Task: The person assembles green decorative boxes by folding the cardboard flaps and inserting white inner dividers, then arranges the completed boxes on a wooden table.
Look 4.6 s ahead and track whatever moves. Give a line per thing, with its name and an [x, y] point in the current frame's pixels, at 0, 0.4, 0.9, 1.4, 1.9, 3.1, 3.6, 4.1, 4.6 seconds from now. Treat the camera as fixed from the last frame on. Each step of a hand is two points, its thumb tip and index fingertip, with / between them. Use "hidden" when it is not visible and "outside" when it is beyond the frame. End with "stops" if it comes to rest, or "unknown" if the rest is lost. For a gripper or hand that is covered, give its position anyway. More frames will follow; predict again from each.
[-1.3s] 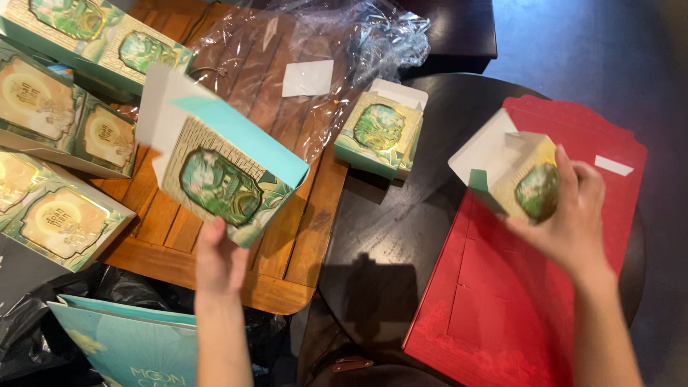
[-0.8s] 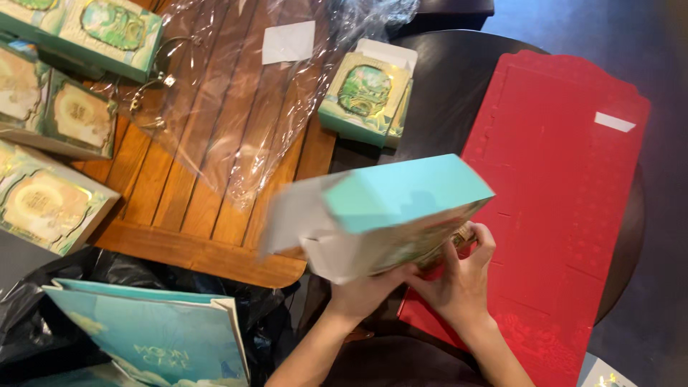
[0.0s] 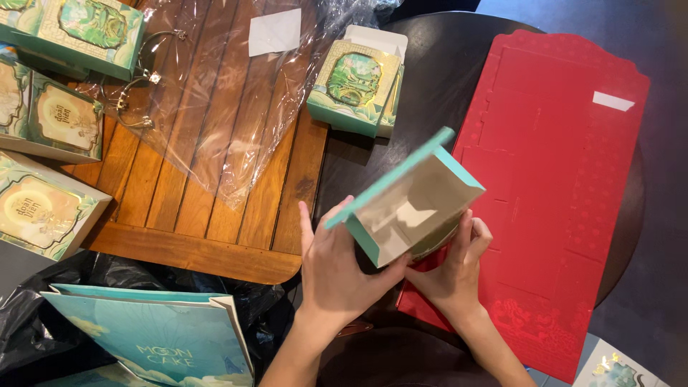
green box with landscape emblem: [409, 204] [443, 212] [554, 182] [543, 212] [141, 136] [31, 20] [25, 49] stops
green box with landscape emblem: [435, 245] [424, 259] [439, 234] [439, 225] [261, 179] [146, 69] [126, 70] stops
green box with landscape emblem: [353, 83] [353, 83] [353, 83] [353, 83] [353, 83] [329, 97] [372, 162] [386, 237] [378, 256]
left hand: [406, 258]/[376, 213] [416, 259]/[375, 214] [498, 301]/[492, 275] [497, 323]/[434, 249] [202, 182]/[160, 174] [89, 53]/[34, 68] [346, 196]/[317, 137] [377, 233]/[351, 178] [365, 199]/[351, 153]
right hand: [401, 259]/[475, 215] [400, 257]/[458, 215] [450, 254]/[450, 235] [445, 262]/[458, 230] [385, 256]/[419, 183] [353, 143]/[366, 38] [395, 203]/[425, 135] [421, 240]/[444, 192] [409, 263]/[432, 193]

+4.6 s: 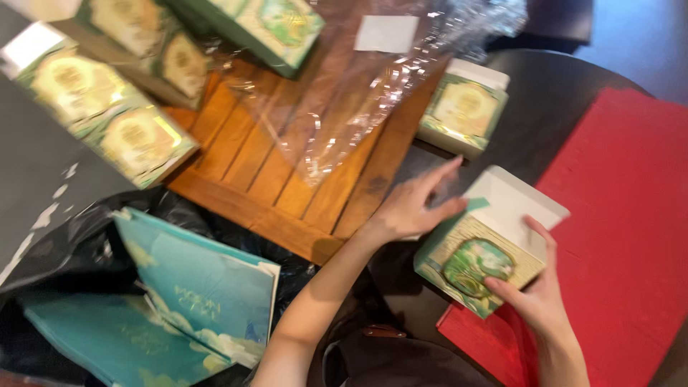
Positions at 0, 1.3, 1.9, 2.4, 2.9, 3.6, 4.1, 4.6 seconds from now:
green box with landscape emblem: [478, 258] [491, 246] [461, 256] [469, 267] [466, 272] [460, 277] [461, 266] [467, 263]
green box with yellow moon emblem: [464, 110] [510, 109] [518, 177] [497, 190] [493, 201] [462, 208] [474, 212] [480, 185]
left hand: [460, 203]/[453, 156] [453, 104]/[439, 98] [461, 155]/[446, 144] [460, 178]/[449, 163] [458, 195]/[451, 168] [479, 211]/[457, 191] [465, 235]/[464, 228] [463, 192]/[453, 130]
right hand: [485, 279]/[525, 217] [496, 271]/[553, 211] [472, 281]/[513, 204] [482, 289]/[521, 213] [478, 281]/[528, 215] [465, 286]/[519, 222] [464, 279]/[517, 238] [498, 254]/[529, 218]

